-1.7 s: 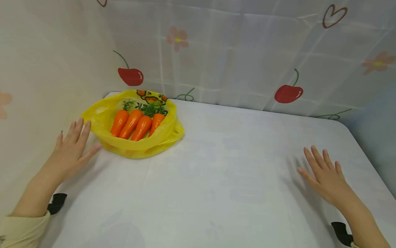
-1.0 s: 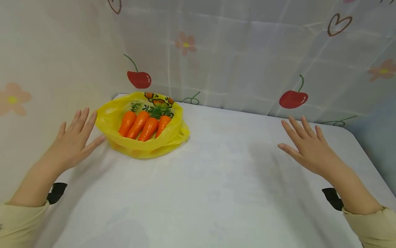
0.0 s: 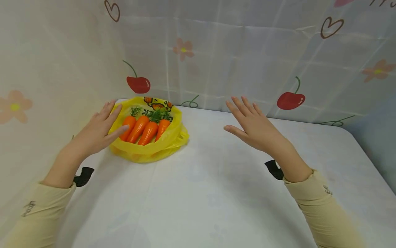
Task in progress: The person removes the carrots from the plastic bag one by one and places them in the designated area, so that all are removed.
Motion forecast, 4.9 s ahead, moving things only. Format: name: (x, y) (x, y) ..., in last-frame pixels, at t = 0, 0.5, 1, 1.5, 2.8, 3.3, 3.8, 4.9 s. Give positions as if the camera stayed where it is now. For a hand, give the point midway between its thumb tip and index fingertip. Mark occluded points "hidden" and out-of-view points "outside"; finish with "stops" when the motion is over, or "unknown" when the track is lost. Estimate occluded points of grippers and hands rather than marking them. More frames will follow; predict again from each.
left hand: (125, 117) (111, 110) (110, 116) (104, 121) (102, 122) stops
right hand: (228, 115) (188, 111) (162, 109) (166, 119) (158, 126) (156, 125) (157, 123) (169, 107)

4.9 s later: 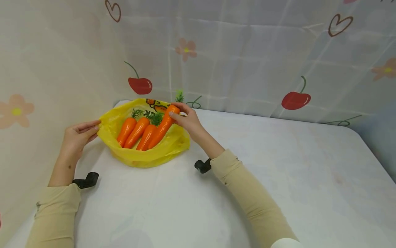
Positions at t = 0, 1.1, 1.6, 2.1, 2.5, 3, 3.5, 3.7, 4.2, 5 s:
orange toy carrot: (164, 126) (196, 143) (193, 144) (193, 144) (196, 145) (201, 147) stops
right hand: (172, 108) (199, 128) (195, 129) (196, 128) (201, 128) (205, 132) (208, 131) (205, 126) (173, 115) (151, 128)

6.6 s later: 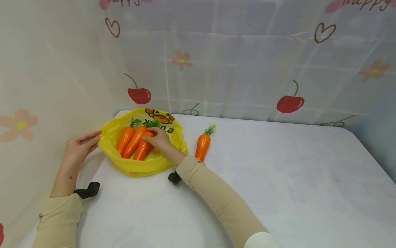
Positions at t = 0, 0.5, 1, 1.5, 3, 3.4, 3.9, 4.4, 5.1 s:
orange toy carrot: (144, 147) (144, 146) (144, 144) (143, 142) (166, 136) (180, 136) (199, 142) (210, 150) (213, 154)
right hand: (146, 134) (146, 134) (147, 131) (149, 127) (174, 118) (188, 119) (207, 125) (217, 132) (217, 138)

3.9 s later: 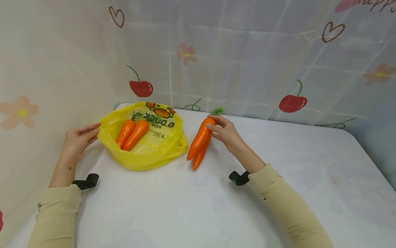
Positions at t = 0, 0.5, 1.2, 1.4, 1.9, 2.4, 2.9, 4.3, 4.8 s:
orange toy carrot: (200, 138) (212, 146) (215, 151) stops
right hand: (209, 121) (219, 129) (219, 135) (218, 135) (218, 135) (223, 136) (213, 126) (142, 122) (140, 123)

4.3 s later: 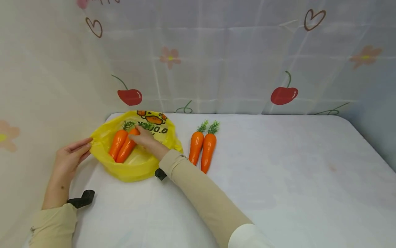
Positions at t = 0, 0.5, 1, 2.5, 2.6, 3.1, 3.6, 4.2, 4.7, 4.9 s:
orange toy carrot: (128, 146) (128, 149) (128, 149) (130, 143) (133, 142) (154, 136) (177, 138) (209, 140) (221, 146) (223, 151)
right hand: (134, 130) (132, 132) (131, 134) (137, 124) (140, 122) (162, 116) (184, 118) (216, 121) (226, 128) (226, 132)

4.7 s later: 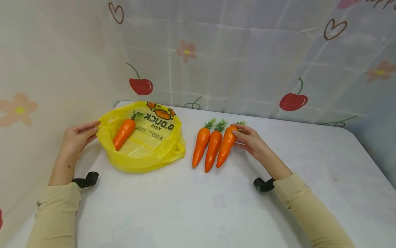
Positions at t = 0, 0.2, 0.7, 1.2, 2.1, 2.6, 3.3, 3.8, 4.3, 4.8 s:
orange toy carrot: (227, 145) (228, 149) (228, 152) (224, 152) stops
right hand: (234, 128) (233, 132) (232, 134) (231, 136) (205, 112) (145, 112) (132, 123) (129, 122) (125, 129) (123, 131)

